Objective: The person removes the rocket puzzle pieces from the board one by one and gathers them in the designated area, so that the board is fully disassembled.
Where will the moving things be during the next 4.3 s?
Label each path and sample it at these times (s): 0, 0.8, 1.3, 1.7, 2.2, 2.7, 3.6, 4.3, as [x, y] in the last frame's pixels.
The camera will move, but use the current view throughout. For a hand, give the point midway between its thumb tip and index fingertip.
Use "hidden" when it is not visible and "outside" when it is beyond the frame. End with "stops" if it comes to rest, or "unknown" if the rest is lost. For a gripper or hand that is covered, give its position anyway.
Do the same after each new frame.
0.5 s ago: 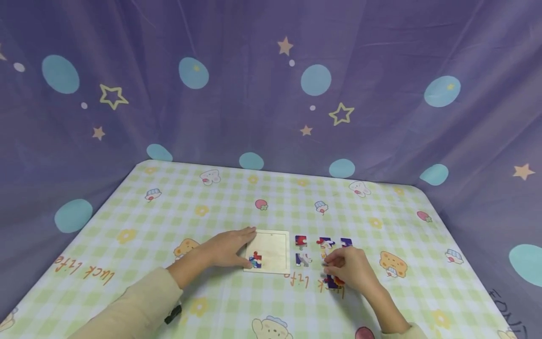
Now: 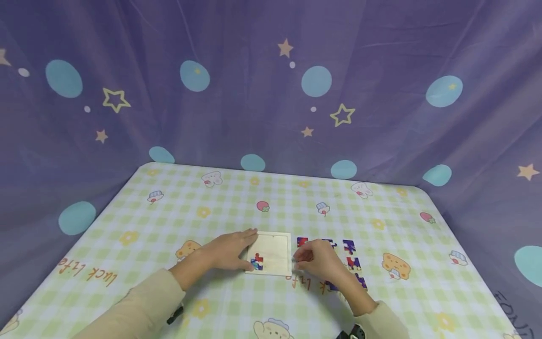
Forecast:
blue and red puzzle piece: [257, 263] [257, 263] [257, 263] [257, 263] [256, 263] [256, 265] [278, 273] [305, 282]
right hand: [288, 263] [260, 264] [258, 264] [253, 257] [249, 257] [248, 261] [273, 264] [298, 271]

